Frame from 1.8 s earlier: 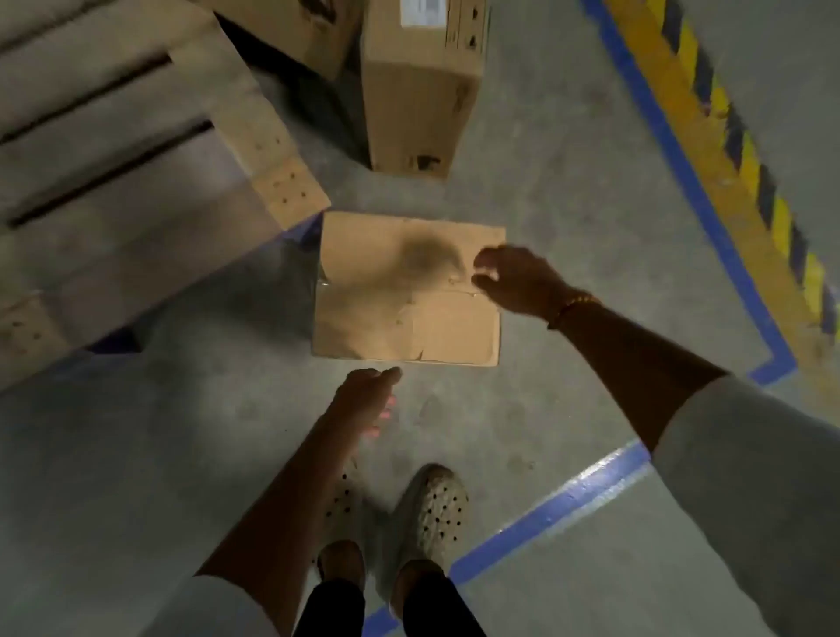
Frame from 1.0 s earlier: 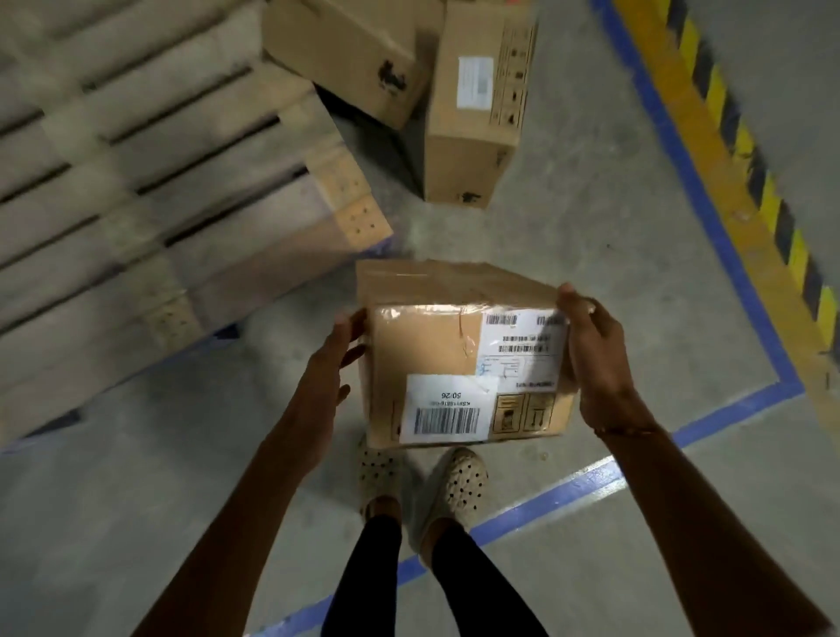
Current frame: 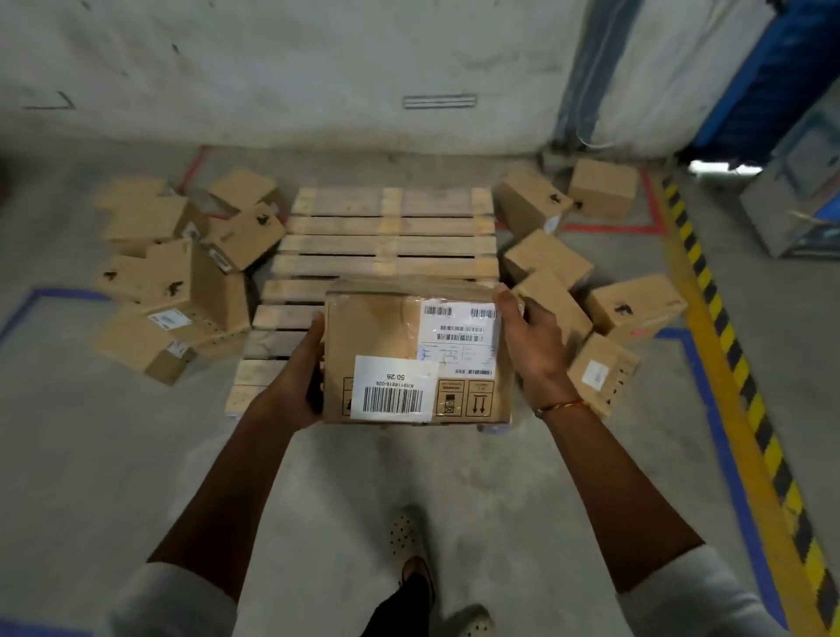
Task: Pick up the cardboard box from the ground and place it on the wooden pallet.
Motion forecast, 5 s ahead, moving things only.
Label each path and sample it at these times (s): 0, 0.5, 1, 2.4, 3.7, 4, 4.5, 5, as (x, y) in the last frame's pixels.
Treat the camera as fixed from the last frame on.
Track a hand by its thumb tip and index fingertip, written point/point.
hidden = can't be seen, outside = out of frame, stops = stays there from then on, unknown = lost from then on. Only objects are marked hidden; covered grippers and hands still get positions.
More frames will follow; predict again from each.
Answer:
cardboard box with two white shipping labels: (416, 351) (393, 269) (480, 219) (413, 225) (409, 336) (404, 338) stops
left hand: (328, 309)/(361, 335) (309, 231)/(336, 263) (402, 193)/(414, 228) (391, 228)/(399, 265) (428, 353)/(414, 369) (419, 351)/(409, 363) stops
right hand: (498, 284)/(488, 309) (460, 208)/(453, 226) (542, 144)/(527, 157) (462, 197)/(448, 218) (438, 304)/(438, 309) (427, 306)/(425, 312) (429, 310)/(427, 318) (429, 312)/(427, 318)

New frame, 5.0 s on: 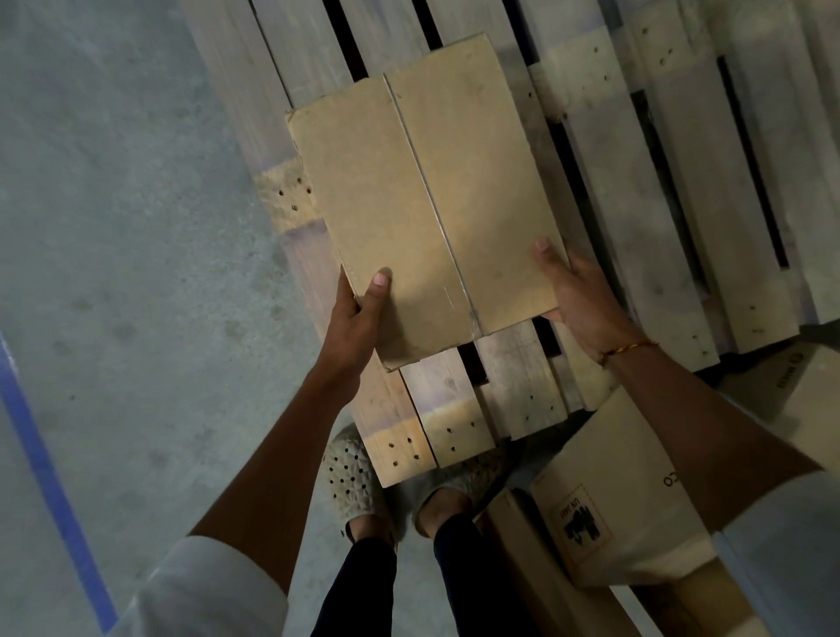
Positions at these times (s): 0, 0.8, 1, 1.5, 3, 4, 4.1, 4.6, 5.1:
cardboard box with two white shipping labels: (428, 204) (444, 224) stops
taped cardboard box with barcode labels: (538, 580) (538, 580) (538, 580) (538, 580) outside hidden hidden hidden hidden
left hand: (383, 276)/(361, 260) (387, 286)/(350, 250) (452, 323)/(451, 318) outside/(556, 629) unknown
right hand: (537, 238)/(528, 236) (566, 288)/(563, 278) (621, 379)/(618, 372) outside unknown

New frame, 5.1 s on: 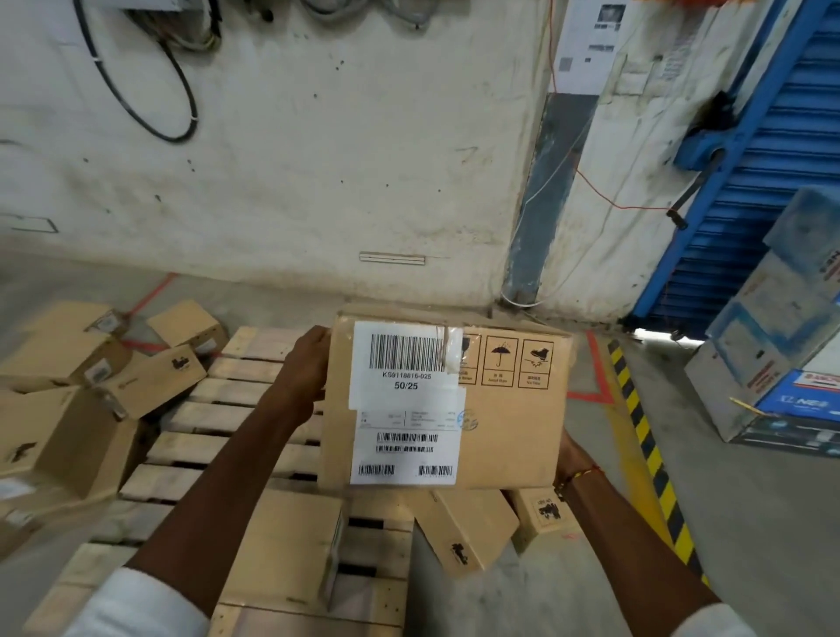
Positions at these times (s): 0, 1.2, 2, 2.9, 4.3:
taped cardboard box with barcode labels: (446, 401) (336, 452) (336, 435) (306, 468) (305, 481)
left hand: (353, 339)/(356, 355) (209, 431)/(250, 455) (295, 468)/(276, 469) (305, 485)/(304, 483) (353, 504)/(309, 488)
right hand: (523, 417)/(518, 422) (359, 357)/(358, 392) (351, 389)/(339, 388) (336, 422)/(323, 424) (330, 435)/(332, 428)

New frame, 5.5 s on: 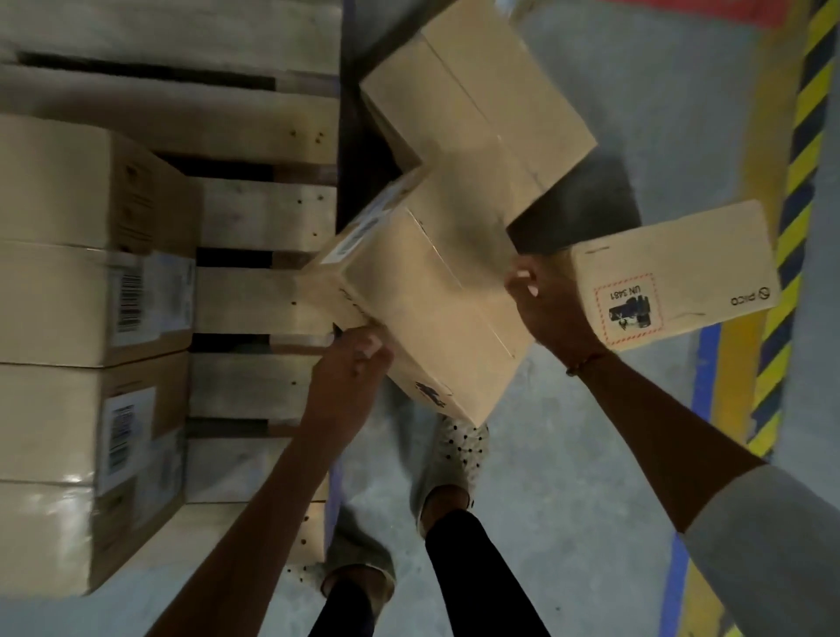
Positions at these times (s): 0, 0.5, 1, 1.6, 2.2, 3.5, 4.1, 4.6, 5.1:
left hand: (390, 347)/(392, 336) (402, 311)/(365, 298) unknown
right hand: (506, 282)/(508, 273) (502, 258)/(514, 249) unknown

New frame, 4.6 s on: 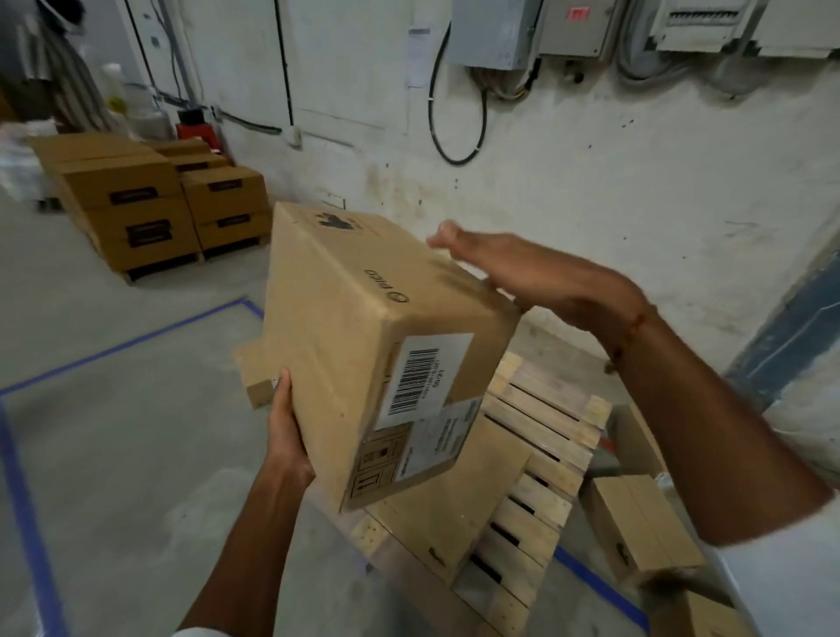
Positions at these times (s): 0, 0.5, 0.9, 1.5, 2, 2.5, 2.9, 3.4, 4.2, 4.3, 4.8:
PICO cardboard box with barcode labels: (383, 348) (396, 388) (457, 333) (480, 315) (521, 336) (515, 394) (509, 411) stops
left hand: (291, 369)/(327, 367) (311, 346)/(337, 360) (413, 326)/(437, 327) (442, 311)/(471, 306) (494, 342)/(506, 345) (512, 401)/(509, 405) (509, 420)/(498, 417) (540, 456)/(510, 431) (536, 453)/(508, 433) (537, 453)/(509, 433) (549, 426)/(541, 425)
right hand: (451, 213)/(425, 226) (478, 346)/(455, 375) (547, 312)/(511, 334) (554, 285)/(525, 306) (564, 315)/(552, 324) (548, 380)/(542, 387) (541, 398)/(533, 405) (537, 401)/(533, 407) (536, 398)/(531, 405) (537, 396)/(533, 405) (579, 422)/(577, 421)

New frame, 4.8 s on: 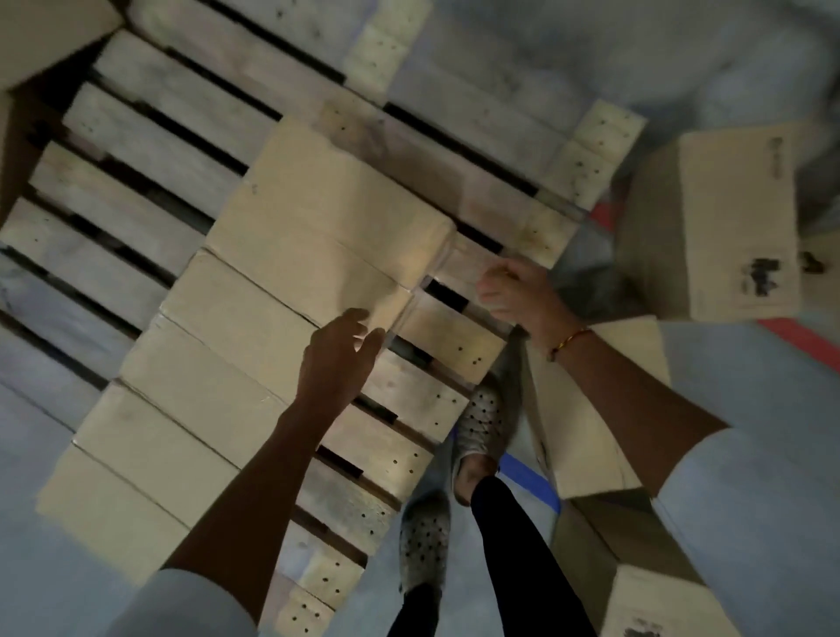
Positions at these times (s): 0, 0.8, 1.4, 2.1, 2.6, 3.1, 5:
PICO cardboard box with red sticker: (637, 578) (637, 578) (698, 608) outside hidden hidden hidden
left hand: (378, 329)/(367, 314) (643, 582)/(638, 565) outside/(681, 632) unknown
right hand: (481, 279)/(477, 276) outside outside unknown

